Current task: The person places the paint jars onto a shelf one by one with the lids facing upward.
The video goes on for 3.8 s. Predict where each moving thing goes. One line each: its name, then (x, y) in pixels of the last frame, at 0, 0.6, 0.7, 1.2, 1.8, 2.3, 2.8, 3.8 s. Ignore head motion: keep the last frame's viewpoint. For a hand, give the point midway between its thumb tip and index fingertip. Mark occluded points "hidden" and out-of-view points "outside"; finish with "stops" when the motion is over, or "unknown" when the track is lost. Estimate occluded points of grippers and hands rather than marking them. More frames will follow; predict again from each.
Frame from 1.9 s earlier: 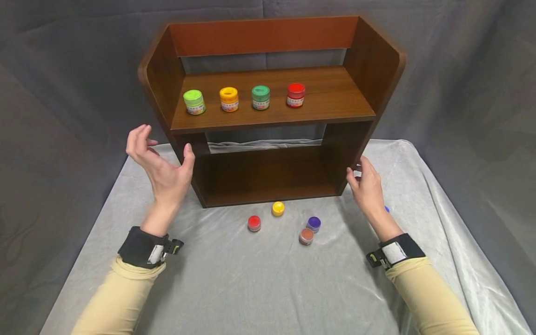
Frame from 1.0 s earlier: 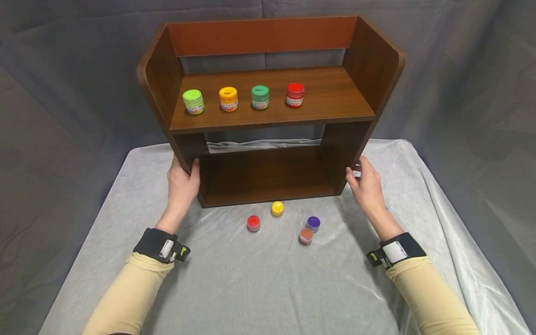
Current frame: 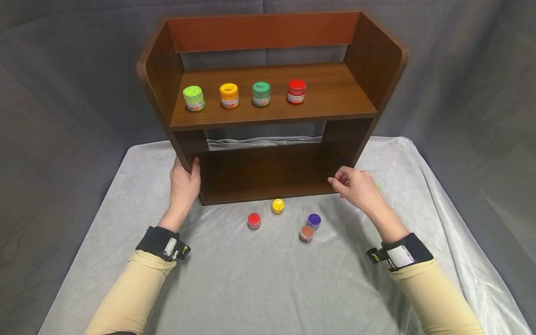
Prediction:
red paint jar: (254, 221) (254, 221) (254, 221) (254, 221) (254, 222) (258, 204) (272, 174) (324, 102)
right hand: (330, 182) (282, 197) (275, 202) (257, 216) (253, 223) (256, 208) (270, 176) (318, 106)

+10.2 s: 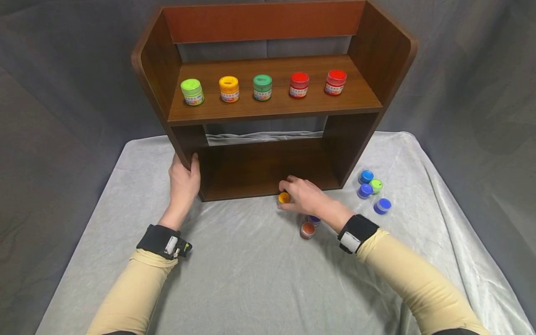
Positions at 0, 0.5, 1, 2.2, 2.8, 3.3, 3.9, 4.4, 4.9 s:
yellow paint jar: (284, 199) (284, 198) (287, 192) (323, 149) (349, 111) (362, 91) (359, 87) hidden hidden
right hand: (280, 199) (282, 200) (285, 194) (322, 154) (348, 117) (360, 95) (359, 91) (361, 91) (351, 85)

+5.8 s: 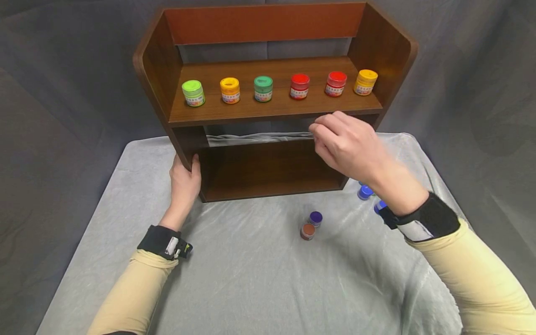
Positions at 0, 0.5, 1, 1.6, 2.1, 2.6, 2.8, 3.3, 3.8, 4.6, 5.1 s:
purple paint jar: (315, 219) (315, 219) (315, 219) (314, 218) (316, 208) (318, 186) (318, 177) (317, 161) (321, 161) hidden hidden
right hand: (312, 135) (303, 174) (310, 210) (310, 218) (311, 209) (313, 187) (313, 178) (314, 160) (320, 159) stops

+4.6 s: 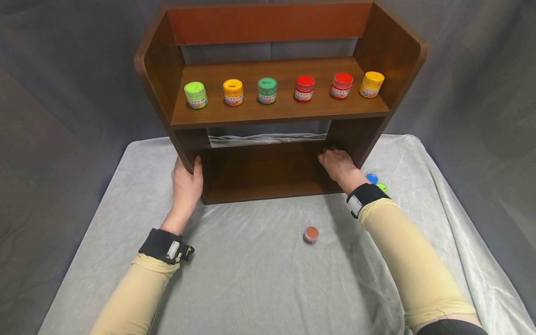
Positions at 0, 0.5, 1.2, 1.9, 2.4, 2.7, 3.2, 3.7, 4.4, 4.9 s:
brown paint jar: (311, 234) (311, 234) (311, 234) (311, 234) (311, 235) (311, 233) (307, 208) (307, 180) (308, 162) (309, 161)
right hand: (325, 164) (325, 164) (310, 178) (305, 221) (306, 234) (306, 232) (303, 210) (302, 182) (304, 162) (305, 162)

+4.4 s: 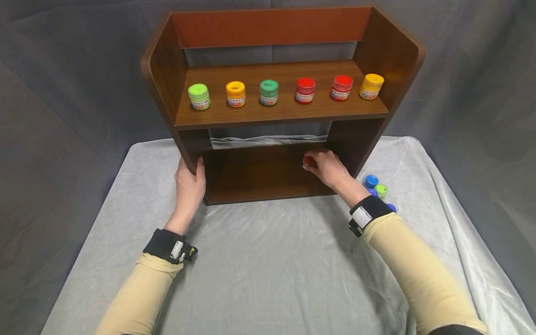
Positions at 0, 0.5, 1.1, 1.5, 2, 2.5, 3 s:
right hand: (305, 163) (306, 163) (307, 164) (307, 164) (310, 158) (328, 183) (355, 193)

